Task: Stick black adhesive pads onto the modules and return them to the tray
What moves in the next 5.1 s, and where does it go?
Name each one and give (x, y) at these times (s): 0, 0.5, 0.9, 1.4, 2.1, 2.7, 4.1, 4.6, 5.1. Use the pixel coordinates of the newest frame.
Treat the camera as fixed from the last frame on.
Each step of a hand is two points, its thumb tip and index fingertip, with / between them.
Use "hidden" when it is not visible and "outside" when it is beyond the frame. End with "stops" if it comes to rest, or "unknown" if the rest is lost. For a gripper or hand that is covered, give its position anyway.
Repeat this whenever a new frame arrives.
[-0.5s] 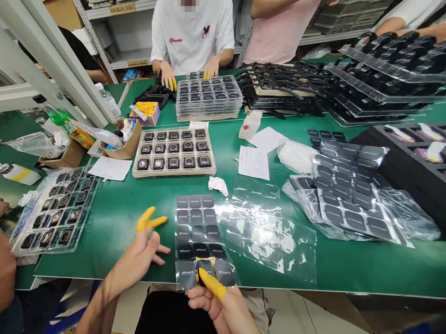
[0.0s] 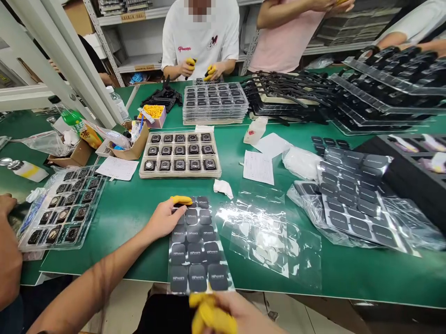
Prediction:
clear backing sheet of black pads: (197, 245) (194, 226) stops
small white wiping cloth: (223, 188) (223, 188) (223, 188) (223, 188) (223, 188) (202, 186) (209, 182) (237, 180) (237, 180)
black square watch module: (210, 164) (209, 166) (194, 184) (193, 190) (193, 192) stops
left hand: (188, 205)/(191, 200) (191, 194)/(199, 191) (200, 203)/(197, 184) (199, 203)/(192, 185) (199, 203)/(194, 186) stops
right hand: (210, 324)/(202, 323) (208, 166)/(210, 162) (196, 183)/(202, 178) (196, 186)/(193, 187) (244, 190)/(250, 188) (206, 184)/(206, 183) (209, 182)/(212, 185) (206, 185)/(211, 180) (205, 183)/(215, 179)

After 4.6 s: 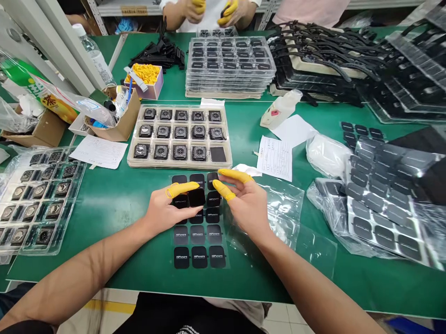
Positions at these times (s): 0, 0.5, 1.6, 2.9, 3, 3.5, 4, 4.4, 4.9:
black square watch module: (197, 197) (196, 197) (197, 193) (198, 196) (199, 196) (198, 195) (200, 195) (217, 155) (217, 153)
black square watch module: (199, 153) (199, 153) (199, 153) (199, 153) (199, 153) (199, 153) (199, 153) (199, 153) (200, 163)
black adhesive pad with logo: (213, 180) (213, 181) (207, 192) (197, 197) (198, 197) (197, 195) (200, 195) (217, 155) (217, 153)
right hand: (214, 183)/(219, 175) (213, 181)/(223, 173) (212, 188)/(218, 182) (196, 194)/(206, 191) (196, 193)/(206, 191) (196, 198)/(208, 184) (199, 187)/(206, 178) (208, 150)/(213, 145) (193, 169)/(201, 164)

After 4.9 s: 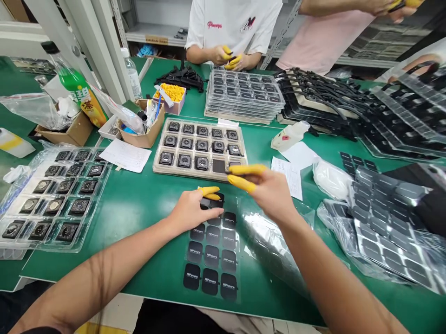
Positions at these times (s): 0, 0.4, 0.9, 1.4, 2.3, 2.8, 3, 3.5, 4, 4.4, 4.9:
clear backing sheet of black pads: (213, 243) (213, 243) (213, 243) (213, 243) (213, 243) (213, 243) (213, 243) (213, 243) (220, 228) (223, 245) (223, 245)
small white wiping cloth: (261, 187) (261, 187) (261, 187) (261, 187) (241, 188) (276, 189) stops
black square watch module: (231, 173) (213, 204) (216, 202) (215, 202) (217, 204) (216, 199) (218, 204) (221, 212) (208, 187) (218, 204) (218, 206)
black adhesive pad with logo: hidden hidden hidden hidden hidden hidden hidden (230, 195) (229, 199) (227, 206) (222, 204)
left hand: (222, 213)/(220, 193) (224, 219)/(214, 187) (224, 214)/(215, 196) (222, 213)/(217, 192) (225, 216)/(217, 195) (227, 213)/(219, 191) (227, 215)/(223, 193) (229, 220)/(225, 200) (222, 201)/(211, 181) (225, 217)/(222, 194) (223, 216)/(222, 194)
right hand: (224, 178)/(228, 175) (216, 199)/(213, 194) (220, 199)/(217, 194) (245, 202)/(243, 203) (235, 190)/(232, 192) (237, 203)/(232, 192) (228, 201)/(233, 191) (233, 196)/(237, 189) (240, 197)/(240, 201) (231, 203)/(233, 200) (224, 203)/(228, 199)

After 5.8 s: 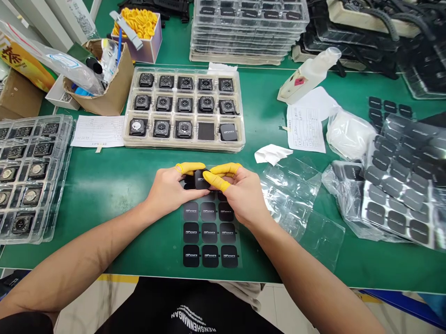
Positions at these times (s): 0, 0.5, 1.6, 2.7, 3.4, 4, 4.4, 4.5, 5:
small white wiping cloth: (272, 154) (272, 154) (272, 154) (272, 154) (198, 177) (263, 159) stops
black square watch module: (202, 179) (204, 182) (192, 135) (206, 130) stops
black square watch module: (184, 129) (184, 129) (184, 129) (195, 176) (191, 180) (196, 189) (189, 184) (189, 184) (200, 196)
black adhesive pad with logo: (202, 179) (204, 182) (191, 135) (206, 130) stops
left hand: (208, 192)/(205, 168) (209, 196)/(208, 172) (201, 185)/(200, 167) (208, 194)/(198, 169) (207, 193)/(200, 172) (207, 199)/(201, 179) (204, 195)/(196, 173) (203, 196)/(196, 173) (209, 207)/(215, 186)
right hand: (203, 177)/(213, 171) (198, 176)/(204, 164) (177, 144)/(187, 139) (280, 155)/(285, 149) (215, 166)/(215, 169) (219, 173)/(210, 172) (212, 179)/(202, 168) (211, 180)/(203, 169) (219, 176)/(208, 169)

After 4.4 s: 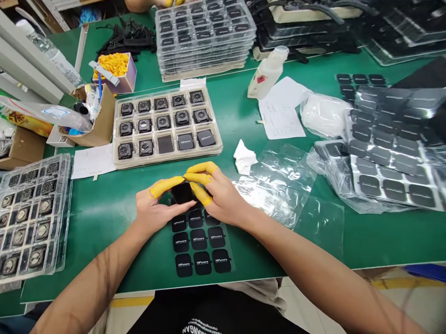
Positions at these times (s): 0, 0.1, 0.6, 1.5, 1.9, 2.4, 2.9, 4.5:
clear backing sheet of black pads: (198, 227) (198, 227) (202, 222) (205, 225) (213, 228) (190, 221) stops
black square watch module: (183, 193) (182, 194) (193, 202) (199, 209) (196, 208) (202, 207) (194, 193) (194, 195)
black adhesive pad with logo: hidden hidden (186, 180) (190, 181) (190, 183) (199, 166) (193, 193) (194, 195)
left hand: (194, 201)/(182, 183) (193, 202)/(181, 183) (200, 212)/(199, 192) (203, 221)/(202, 198) (205, 225)/(200, 194) (208, 218)/(201, 194) (200, 207)/(194, 183) (202, 208)/(194, 184)
right hand: (196, 186)/(184, 178) (194, 187)/(184, 179) (204, 182)/(192, 177) (192, 180)/(194, 176) (196, 184)/(195, 184) (207, 164)/(209, 166) (187, 193)/(197, 185) (187, 182)/(191, 171)

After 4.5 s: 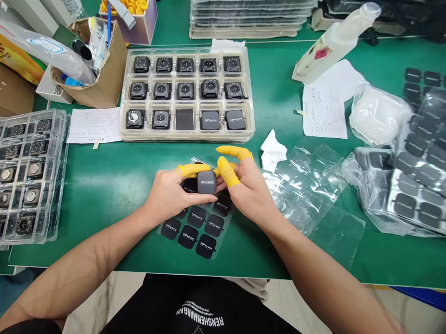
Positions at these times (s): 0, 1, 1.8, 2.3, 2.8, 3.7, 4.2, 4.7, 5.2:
clear backing sheet of black pads: (199, 211) (199, 211) (199, 211) (199, 211) (199, 211) (212, 196) (220, 194) (220, 204) (220, 204)
small white wiping cloth: (272, 151) (272, 151) (272, 151) (272, 151) (204, 182) (258, 142) stops
black square watch module: (206, 183) hidden (183, 119) stops
black square watch module: (161, 119) (153, 121) (190, 172) (198, 168) (197, 170) (195, 166) (191, 161) (204, 176) (206, 178)
black adhesive pad with logo: (206, 183) hidden (183, 119) stops
black adhesive pad with logo: hidden (230, 184) (230, 184) (230, 184) (231, 177) (233, 166) (236, 161) (208, 177) (207, 178)
left hand: (216, 199)/(210, 171) (191, 176)/(204, 169) (207, 188)/(197, 158) (206, 184)/(202, 161) (205, 189)/(205, 159) (206, 181)/(196, 152) (207, 177)/(196, 154) (208, 190)/(209, 162) (208, 192)/(210, 165)
right hand: (207, 167)/(209, 155) (142, 131)/(154, 119) (194, 174)/(195, 171) (274, 173)/(284, 167) (215, 171)/(219, 170) (230, 160)/(239, 151) (244, 151)/(249, 153) (205, 175)/(213, 171) (203, 177)/(213, 170)

